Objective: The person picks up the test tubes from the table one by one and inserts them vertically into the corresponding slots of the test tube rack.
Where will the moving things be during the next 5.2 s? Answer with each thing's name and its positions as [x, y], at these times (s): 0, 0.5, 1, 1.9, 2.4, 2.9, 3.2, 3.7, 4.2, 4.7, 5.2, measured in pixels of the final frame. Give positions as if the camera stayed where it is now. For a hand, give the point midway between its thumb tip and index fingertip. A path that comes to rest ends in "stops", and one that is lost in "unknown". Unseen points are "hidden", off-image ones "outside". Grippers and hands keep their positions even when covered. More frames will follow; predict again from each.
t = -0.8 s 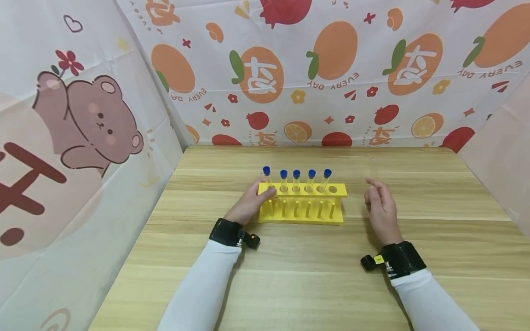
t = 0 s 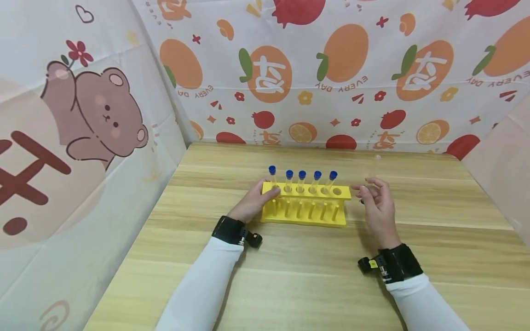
clear test tube with blue cap: [372, 177] [369, 174] [355, 171] [356, 167] stops
right hand: [352, 184] [349, 180] [339, 174] [335, 171] stops

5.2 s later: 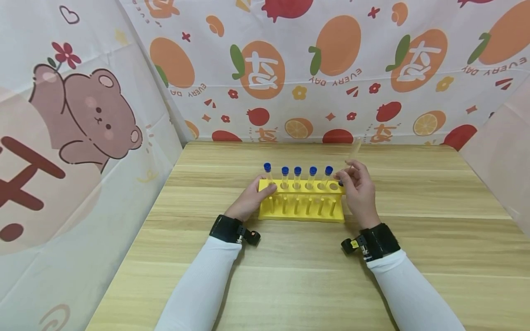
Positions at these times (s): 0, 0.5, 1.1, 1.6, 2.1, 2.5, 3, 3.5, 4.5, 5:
clear test tube with blue cap: [351, 160] [352, 161] [345, 155] [357, 154] [363, 164] [371, 171] [363, 170] [344, 174] [342, 180] [341, 181]
right hand: [331, 166] [331, 166] [333, 162] [336, 165] [346, 162] [358, 163] [348, 160] [329, 165] stops

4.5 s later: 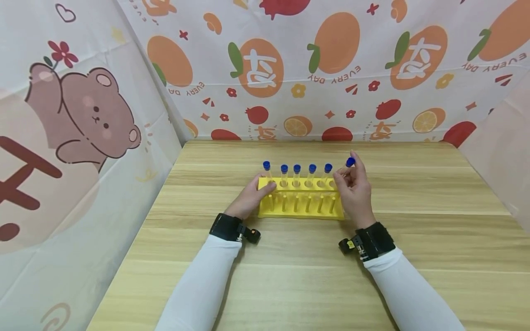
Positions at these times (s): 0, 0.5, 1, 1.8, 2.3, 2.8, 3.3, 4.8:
right hand: [331, 162] [330, 163] [324, 166] [322, 167] [321, 168] [317, 173] [320, 168] [322, 169]

